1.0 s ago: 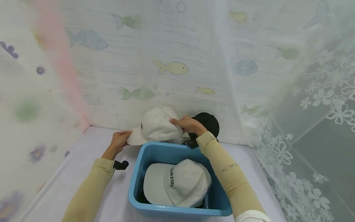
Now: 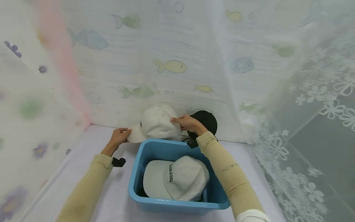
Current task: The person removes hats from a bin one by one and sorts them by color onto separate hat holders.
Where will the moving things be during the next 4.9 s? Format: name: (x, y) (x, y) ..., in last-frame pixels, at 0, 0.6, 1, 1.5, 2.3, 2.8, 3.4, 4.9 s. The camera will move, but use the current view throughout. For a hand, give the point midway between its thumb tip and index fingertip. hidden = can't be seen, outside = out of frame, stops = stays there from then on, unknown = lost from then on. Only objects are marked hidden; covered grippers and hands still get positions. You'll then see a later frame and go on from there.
left hand: (129, 129) (127, 125) (132, 130) (150, 140) (186, 157) (196, 165) (196, 168) (192, 163)
right hand: (172, 122) (179, 122) (191, 140) (206, 170) (213, 187) stops

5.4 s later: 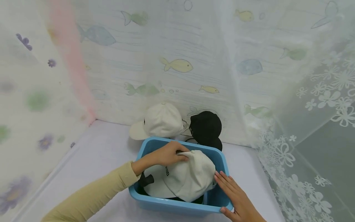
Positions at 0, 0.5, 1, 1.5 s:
white cap with black lettering: (183, 175) (181, 170) (184, 155) (180, 125)
left hand: (190, 158) (186, 151) (184, 136) (177, 106)

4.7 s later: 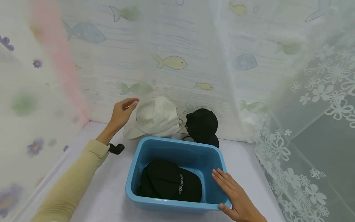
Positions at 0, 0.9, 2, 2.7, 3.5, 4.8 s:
left hand: (136, 101) (114, 132) (123, 127) (123, 122) (124, 122) (127, 128)
right hand: (212, 187) (193, 145) (174, 108) (169, 117) (169, 115) (172, 115)

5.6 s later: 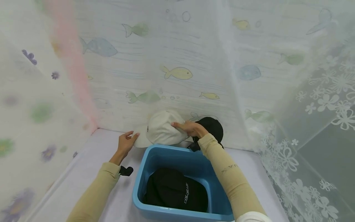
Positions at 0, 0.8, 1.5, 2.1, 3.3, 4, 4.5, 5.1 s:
black cap with white lettering: (175, 190) (175, 190) (175, 190) (175, 190) (175, 191) (177, 187) (181, 185) (184, 182)
left hand: (134, 133) (128, 137) (146, 158) (146, 171) stops
right hand: (177, 123) (181, 123) (182, 171) (167, 179) (163, 184) (172, 181) (178, 177) (189, 171)

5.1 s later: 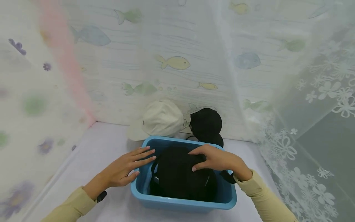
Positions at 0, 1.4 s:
black cap with white lettering: (182, 174) (200, 152)
right hand: (187, 163) (210, 141)

